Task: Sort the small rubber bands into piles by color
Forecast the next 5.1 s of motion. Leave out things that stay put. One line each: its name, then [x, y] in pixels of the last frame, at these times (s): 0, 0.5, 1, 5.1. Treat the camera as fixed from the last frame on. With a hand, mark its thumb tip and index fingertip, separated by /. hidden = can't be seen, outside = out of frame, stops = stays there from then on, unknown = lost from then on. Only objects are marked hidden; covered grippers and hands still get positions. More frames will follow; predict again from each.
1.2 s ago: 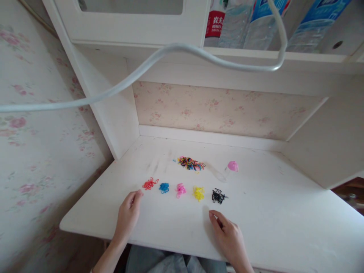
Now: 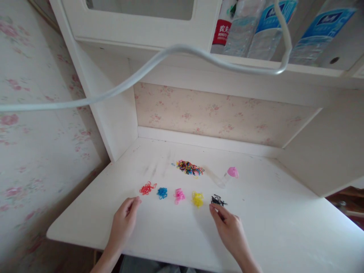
small rubber band: hidden [202, 174] [197, 168] hidden
left hand: [139, 200]/[141, 202] [139, 201]/[139, 209] [140, 200]/[141, 208] [175, 154]/[175, 154]
right hand: [212, 207]/[209, 208] [203, 174]/[203, 175] [199, 169]/[198, 170] unknown

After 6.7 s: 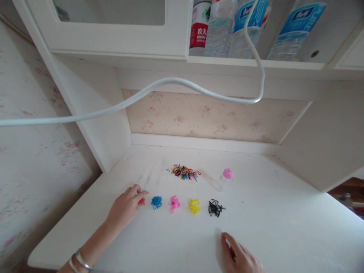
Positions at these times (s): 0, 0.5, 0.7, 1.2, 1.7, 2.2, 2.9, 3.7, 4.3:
pink rubber band: hidden hidden hidden [192, 176] [195, 177] [175, 198] hidden hidden hidden
left hand: [137, 198]/[148, 195] [134, 225]/[137, 219] [134, 225]/[136, 222] [136, 228]/[139, 224] [137, 227]/[140, 224] [137, 228]/[141, 224] [140, 229]/[143, 223] [139, 226]/[141, 222] [137, 223]/[139, 226]

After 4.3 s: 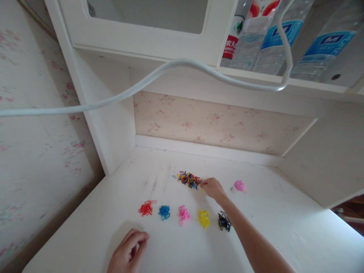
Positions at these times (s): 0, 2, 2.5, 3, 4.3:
red rubber band: hidden [181, 178] [180, 178] [174, 176] [148, 206]
left hand: [148, 239]/[149, 242] [181, 178]/[179, 178] [181, 179]/[178, 176] [177, 177]/[175, 176] [147, 207]/[149, 211]

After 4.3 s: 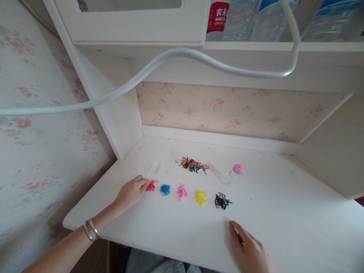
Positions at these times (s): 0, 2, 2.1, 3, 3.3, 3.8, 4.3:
blue rubber band: hidden [204, 172] [204, 172] [205, 172] [197, 170] [165, 186] hidden
left hand: [148, 183]/[151, 187] [153, 195]/[157, 197] [150, 198]/[153, 201] [143, 202]/[148, 203] [145, 201]/[149, 203] [146, 199]/[151, 200] [148, 201]/[151, 205]

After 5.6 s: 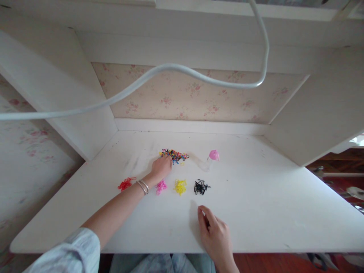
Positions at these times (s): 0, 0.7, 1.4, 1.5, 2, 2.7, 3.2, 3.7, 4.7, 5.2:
blue rubber band: [171, 162] [161, 166] [136, 187] hidden hidden hidden hidden hidden hidden hidden
blue rubber band: hidden hidden hidden hidden hidden [179, 162] [174, 161] [143, 184] hidden hidden
left hand: [172, 161]/[171, 162] [160, 166]/[162, 168] [134, 188]/[137, 187] [131, 192]/[132, 191] [120, 200]/[123, 199] [117, 200]/[121, 195] [117, 200]/[121, 196] [117, 200]/[122, 197] [126, 206]/[130, 203] [136, 189]/[139, 187]
right hand: [201, 213]/[197, 210] [200, 213]/[197, 209] [198, 214]/[196, 210] [197, 214]/[195, 210] [189, 178]/[189, 178] [177, 165]/[181, 163] [173, 161]/[173, 166] [144, 183]/[146, 187] [192, 206]/[191, 205] [194, 210]/[192, 209]

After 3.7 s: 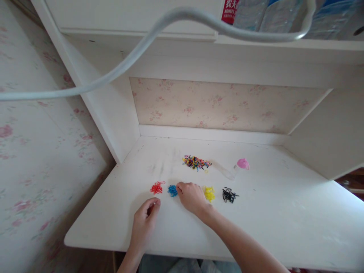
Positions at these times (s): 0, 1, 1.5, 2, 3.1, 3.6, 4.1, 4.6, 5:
yellow rubber band: hidden hidden hidden [186, 162] [212, 189] hidden hidden hidden hidden
yellow rubber band: hidden hidden hidden hidden hidden [194, 167] [197, 172] [211, 188] hidden
left hand: [159, 202]/[159, 199] [168, 208]/[168, 206] [175, 193]/[175, 191] [187, 167]/[185, 163] [212, 187]/[211, 189] [194, 169]/[194, 171] [196, 172]/[196, 174] [210, 187]/[211, 188] [184, 203]/[184, 203]
right hand: [179, 187]/[179, 192] [230, 213]/[225, 213] [233, 217]/[227, 216] [233, 217]/[227, 216] [234, 218]/[227, 217] [234, 217]/[227, 216] [235, 217]/[227, 216] [234, 217]/[227, 216] [230, 208]/[224, 208]

